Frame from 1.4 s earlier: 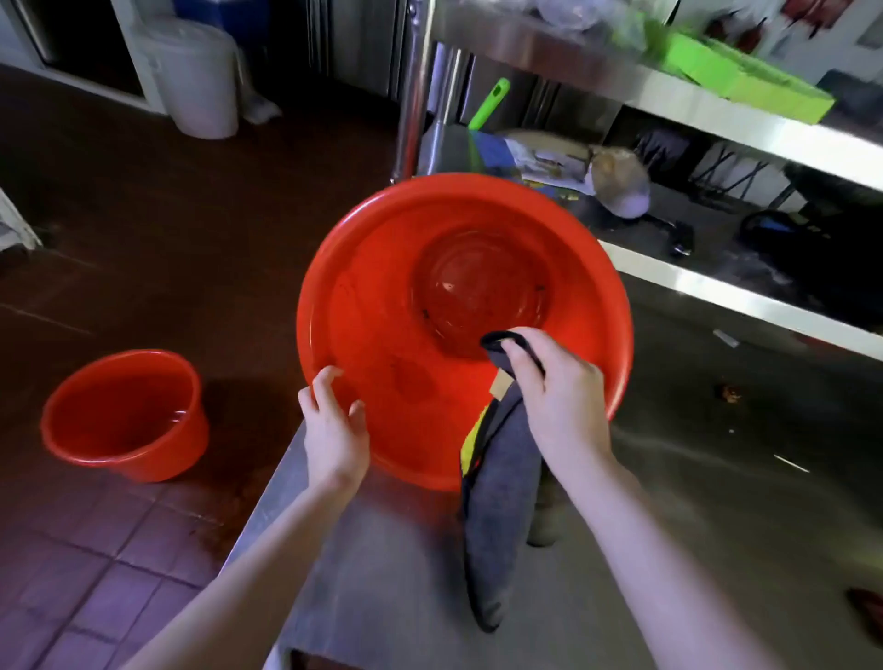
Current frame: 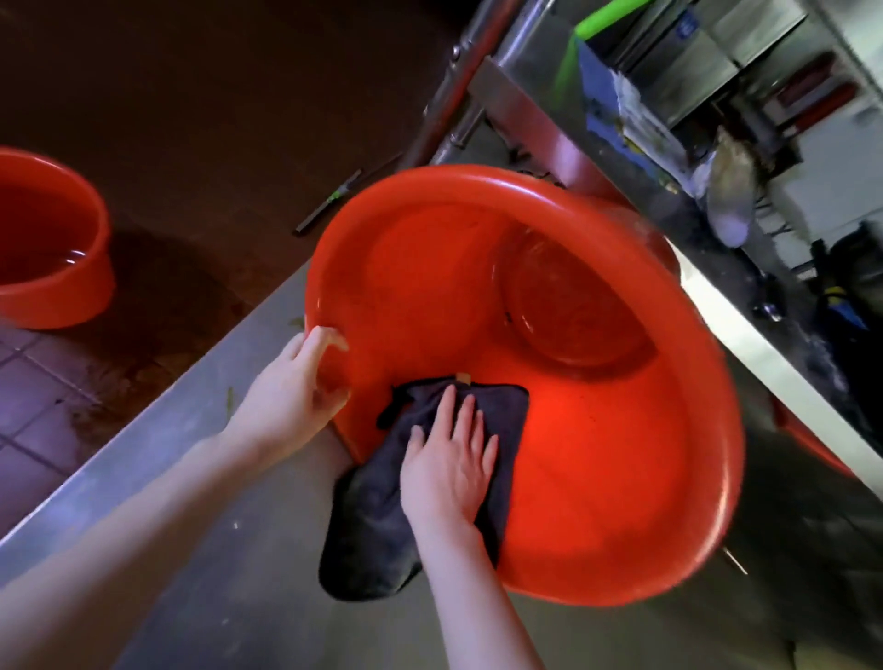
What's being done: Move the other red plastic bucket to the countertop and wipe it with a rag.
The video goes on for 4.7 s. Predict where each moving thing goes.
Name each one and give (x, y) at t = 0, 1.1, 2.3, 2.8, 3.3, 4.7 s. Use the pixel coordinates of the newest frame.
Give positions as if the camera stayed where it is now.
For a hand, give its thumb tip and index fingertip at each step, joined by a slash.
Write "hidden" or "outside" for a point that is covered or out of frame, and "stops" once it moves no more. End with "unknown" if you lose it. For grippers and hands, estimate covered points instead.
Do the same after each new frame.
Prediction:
large red plastic bucket: (531, 380) (575, 388) (557, 373) (604, 416) (587, 405) (562, 369)
dark gray and yellow rag: (414, 483) (414, 448) (463, 400) (489, 463) (485, 418) (470, 394)
left hand: (343, 393)/(344, 351) (360, 407)/(355, 366) (355, 273)/(389, 251) (390, 394)/(399, 369) (389, 410)/(390, 386) (352, 399)/(367, 332)
right hand: (419, 427)/(454, 387) (417, 384)/(452, 359) (475, 347)/(500, 329) (486, 405)/(509, 382) (499, 365)/(523, 352) (471, 342)/(499, 325)

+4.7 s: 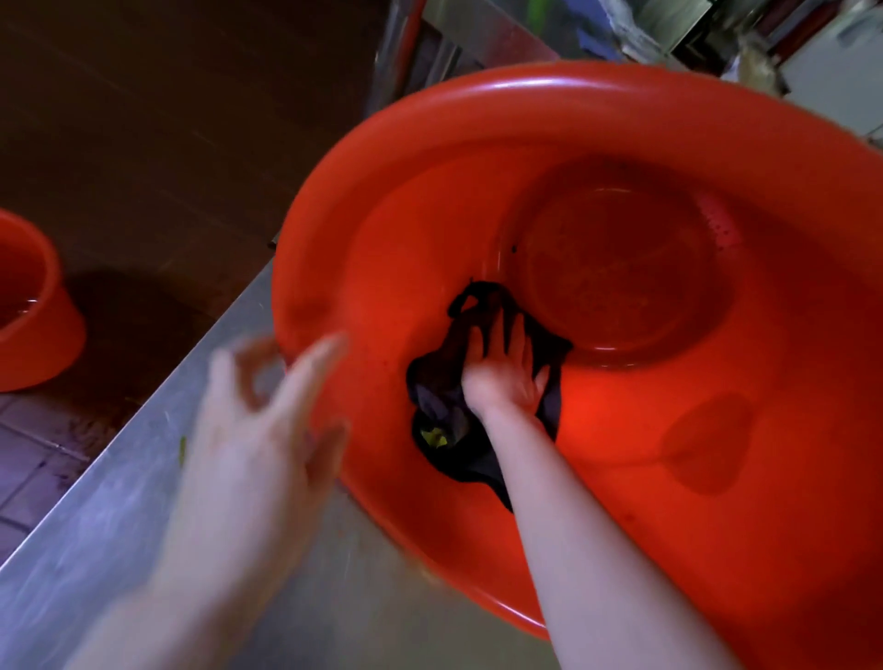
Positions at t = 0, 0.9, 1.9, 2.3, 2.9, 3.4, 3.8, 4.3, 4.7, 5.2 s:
large red plastic bucket: (600, 352) (659, 417) (621, 382) (607, 368) (591, 364) (592, 366) (598, 374) (592, 350) (589, 345) (585, 350)
dark gray and yellow rag: (483, 394) (540, 435) (499, 414) (454, 497) (457, 491) (482, 386) (558, 428) (497, 406) (456, 483) (478, 376)
left hand: (333, 432)/(337, 343) (394, 402)/(425, 336) (385, 474)/(400, 402) (383, 492)/(399, 419) (357, 498)/(399, 426) (326, 363)/(366, 312) (374, 493)/(397, 408) (390, 499)/(411, 414) (363, 501)/(405, 415) (363, 408)/(364, 312)
right hand: (475, 334)/(504, 309) (536, 378)/(557, 349) (493, 357)/(520, 331) (431, 432)/(458, 386) (424, 433)/(451, 386) (481, 329)/(503, 305) (522, 368)/(546, 342) (473, 344)/(502, 321) (418, 420)/(451, 376) (467, 317)/(492, 296)

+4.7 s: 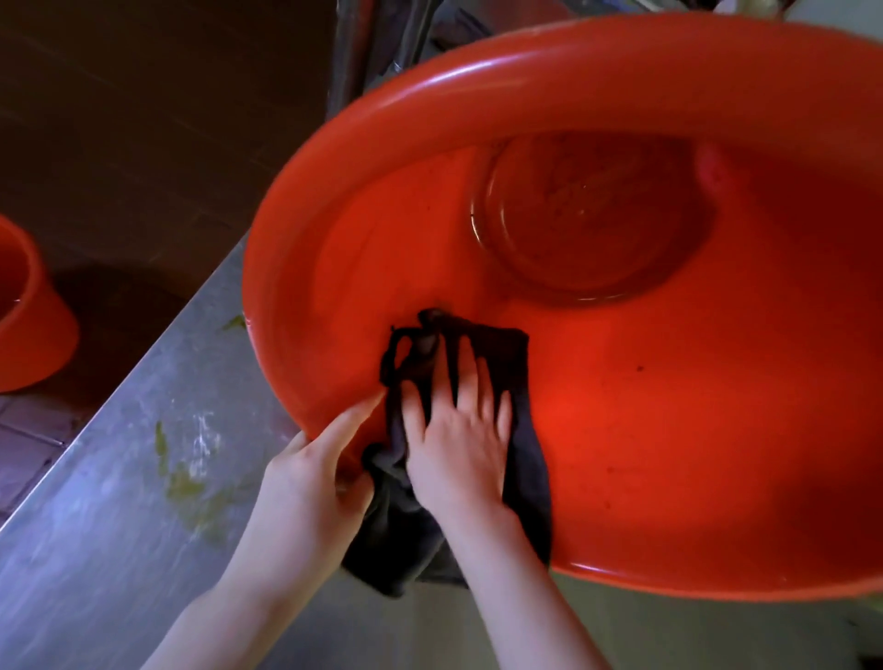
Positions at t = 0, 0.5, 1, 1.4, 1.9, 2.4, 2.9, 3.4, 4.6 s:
large red plastic bucket: (579, 304) (568, 301) (607, 357) (579, 331) (577, 326) (585, 350) (579, 331) (606, 362) (601, 331)
dark gray and yellow rag: (448, 456) (470, 348) (544, 414) (486, 383) (456, 448) (460, 460) (473, 346) (561, 395) (475, 420)
left hand: (351, 477)/(389, 387) (331, 377)/(322, 271) (373, 441)/(371, 375) (368, 448)/(368, 384) (365, 452)/(371, 385) (357, 459)/(374, 385) (289, 398)/(310, 296) (347, 412)/(366, 330) (374, 457)/(379, 388)
right hand: (405, 393)/(439, 347) (455, 286)/(481, 263) (502, 349)/(526, 315) (474, 319)/(502, 295) (418, 372)/(448, 335) (413, 392)/(444, 353) (463, 285)/(487, 264) (528, 337)/(550, 313) (454, 351)/(484, 317)

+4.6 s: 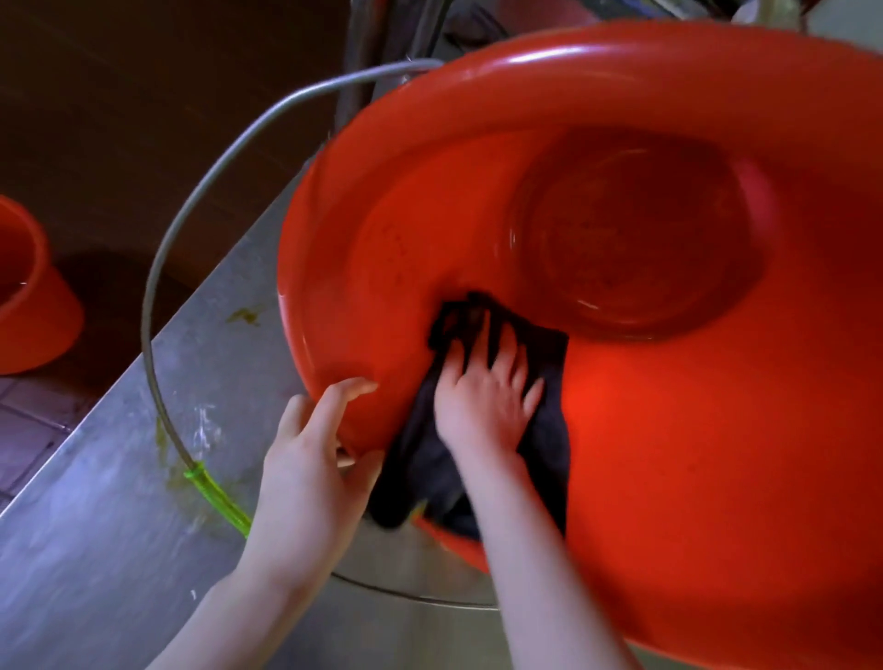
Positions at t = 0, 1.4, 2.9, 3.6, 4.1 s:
large red plastic bucket: (607, 338) (667, 408) (643, 377) (765, 386) (770, 193)
dark gray and yellow rag: (476, 421) (592, 428) (447, 530) (546, 516) (641, 287)
left hand: (374, 456)/(381, 387) (399, 406)/(410, 340) (342, 400)/(356, 319) (364, 151)/outside outside
right hand: (457, 351)/(488, 318) (562, 363)/(584, 337) (419, 474)/(410, 403) (596, 430)/(545, 418) (715, 247)/(691, 175)

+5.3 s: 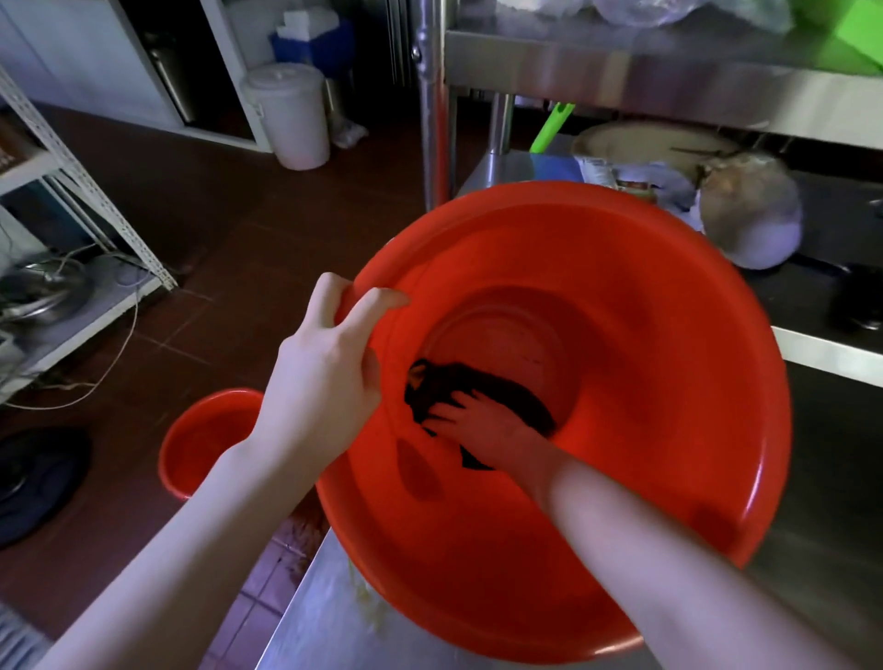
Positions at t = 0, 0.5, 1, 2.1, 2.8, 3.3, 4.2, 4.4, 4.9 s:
dark gray and yellow rag: (476, 403) (535, 388) (439, 402) (476, 412) (567, 334) (523, 442) (502, 380) (487, 354) (471, 356)
left hand: (363, 352)/(404, 298) (369, 349)/(409, 293) (367, 355)/(408, 300) (356, 350)/(386, 297) (362, 391)/(390, 333) (365, 391)/(388, 334) (364, 393)/(386, 338) (365, 393)/(389, 340) (359, 386)/(382, 333)
right hand: (457, 432)/(425, 418) (544, 381)/(529, 353) (438, 409)/(431, 407) (450, 431)/(437, 428) (549, 365)/(544, 341) (490, 469)/(500, 456) (509, 355)/(497, 320) (471, 328)/(454, 309) (463, 328)/(453, 320)

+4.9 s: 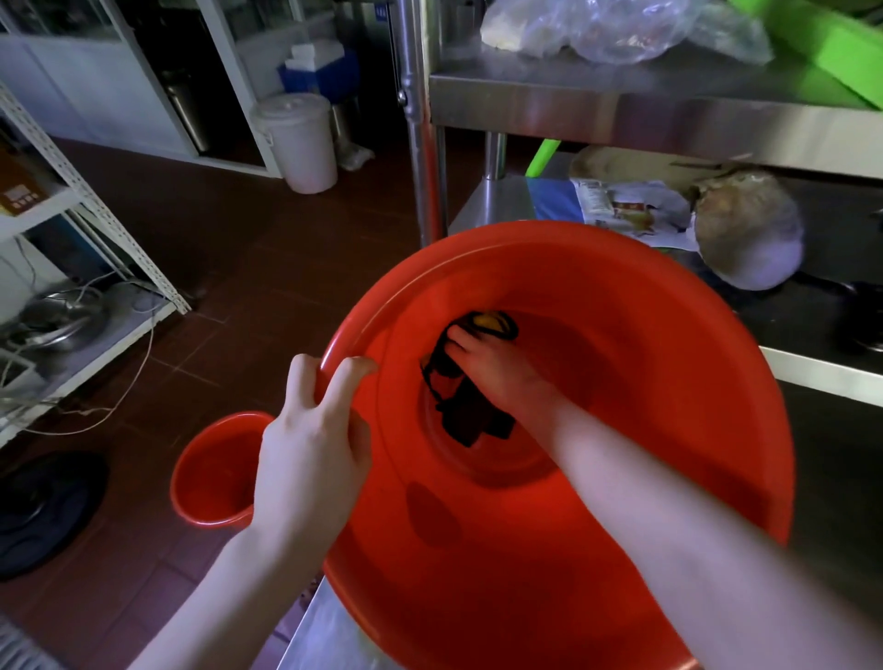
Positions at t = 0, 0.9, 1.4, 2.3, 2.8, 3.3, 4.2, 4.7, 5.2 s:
large red plastic bucket: (555, 449) (547, 438) (553, 468) (447, 450) (406, 479) (386, 518) (503, 594) (493, 597) (515, 581)
dark gray and yellow rag: (469, 384) (463, 407) (545, 439) (594, 496) (630, 504) outside (434, 536) (547, 512) (453, 519)
left hand: (350, 424)/(371, 371) (352, 426)/(373, 372) (365, 447)/(380, 390) (423, 509)/(371, 442) (380, 548)/(372, 488) (425, 490)/(371, 465) (376, 436)/(381, 384) (388, 470)/(351, 378) (356, 433)/(361, 374)
right hand: (460, 357)/(451, 348) (430, 406)/(424, 377) (518, 475)/(514, 471) (612, 423)/(601, 424) (734, 386)/(727, 393) (853, 517)/(790, 457) (431, 399)/(457, 346) (520, 439)/(541, 399) (393, 463)/(400, 405)

